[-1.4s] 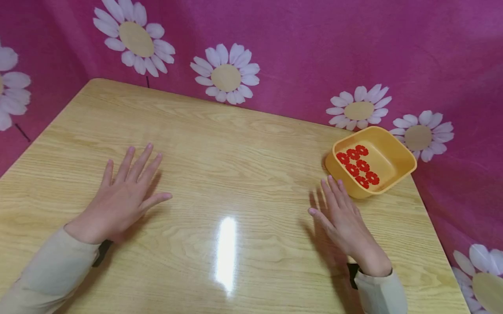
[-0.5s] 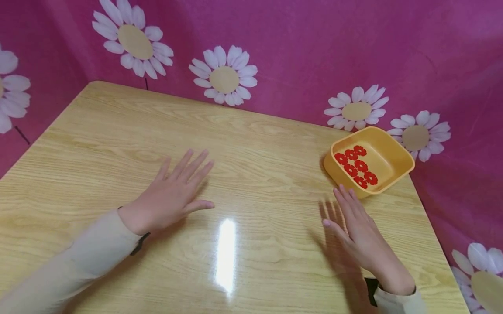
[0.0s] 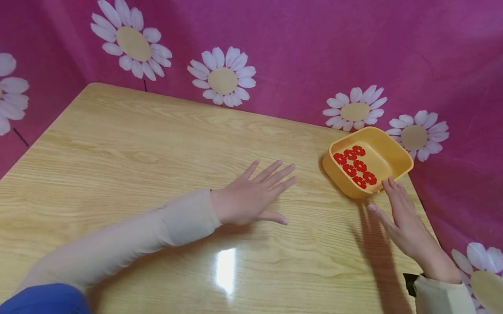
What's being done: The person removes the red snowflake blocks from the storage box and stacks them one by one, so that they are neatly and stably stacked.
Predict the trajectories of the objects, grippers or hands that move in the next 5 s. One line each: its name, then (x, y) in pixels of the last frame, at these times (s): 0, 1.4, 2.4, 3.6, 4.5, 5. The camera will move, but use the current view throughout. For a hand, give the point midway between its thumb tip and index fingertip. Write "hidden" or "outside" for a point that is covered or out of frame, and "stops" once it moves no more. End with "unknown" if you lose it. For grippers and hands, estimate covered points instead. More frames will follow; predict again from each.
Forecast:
yellow plastic storage box: (369, 161) (363, 162) (332, 171) (280, 180) (250, 185) (250, 184)
left hand: (294, 197) (353, 195) unknown
right hand: (376, 190) (394, 155) (370, 170) (326, 202) (298, 224) (297, 223)

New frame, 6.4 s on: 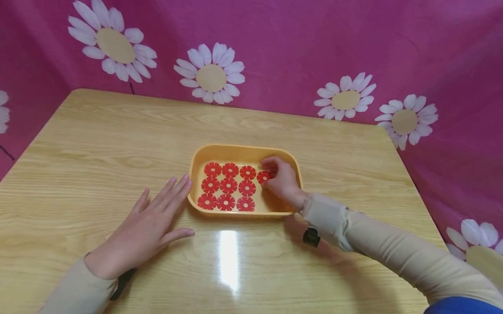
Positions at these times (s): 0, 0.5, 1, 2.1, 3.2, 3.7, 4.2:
red snowflake block: (265, 178) (263, 179) (260, 178) (326, 171) (331, 192) stops
right hand: (265, 173) (262, 175) (258, 179) (321, 167) (329, 179) (295, 177) (250, 196)

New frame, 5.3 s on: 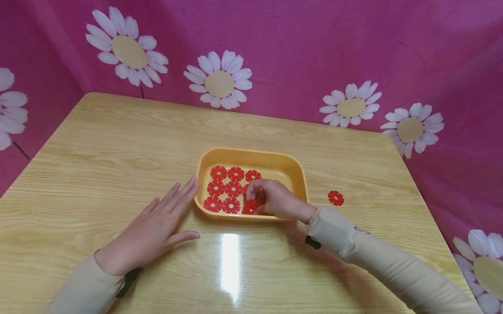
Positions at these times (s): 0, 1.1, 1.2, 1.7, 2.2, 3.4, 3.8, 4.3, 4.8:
red snowflake block: (251, 208) (316, 183) (326, 187) (338, 197) (338, 196) hidden (337, 197) stops
right hand: (254, 205) (317, 182) (326, 184) (339, 193) (338, 192) (276, 175) (254, 186) (251, 189) (253, 191)

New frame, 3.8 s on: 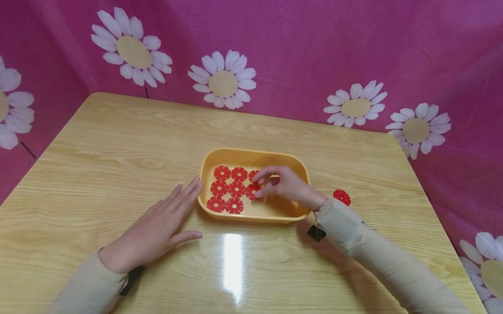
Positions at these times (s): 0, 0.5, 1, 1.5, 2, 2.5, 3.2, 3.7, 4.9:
red snowflake block: (253, 192) (253, 192) (254, 194) (255, 192) (292, 176) (342, 185) (343, 195) stops
right hand: (257, 186) (255, 189) (256, 191) (257, 189) (293, 175) (340, 181) (344, 191) (344, 187) (261, 175)

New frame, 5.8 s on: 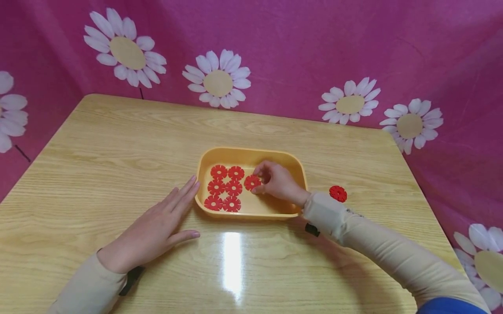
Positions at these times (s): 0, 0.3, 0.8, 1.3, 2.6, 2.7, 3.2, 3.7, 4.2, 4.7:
red snowflake block: (253, 183) (251, 183) (252, 183) (289, 168) (339, 191) stops
right hand: (256, 182) (254, 182) (256, 181) (293, 168) (341, 188) (341, 188) (333, 179) (281, 174) (239, 190) (234, 200)

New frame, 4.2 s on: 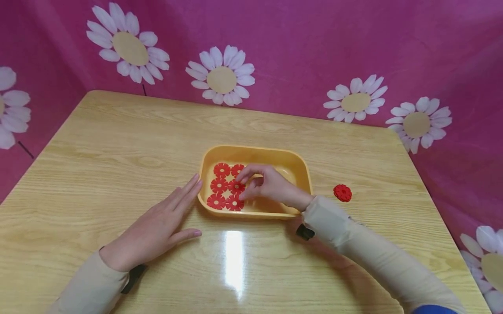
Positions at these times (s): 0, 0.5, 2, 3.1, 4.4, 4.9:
red snowflake block: (234, 203) (234, 203) (238, 202) (343, 180) (343, 191) hidden
right hand: (242, 188) (238, 199) (245, 197) (346, 178) (337, 173) (286, 165)

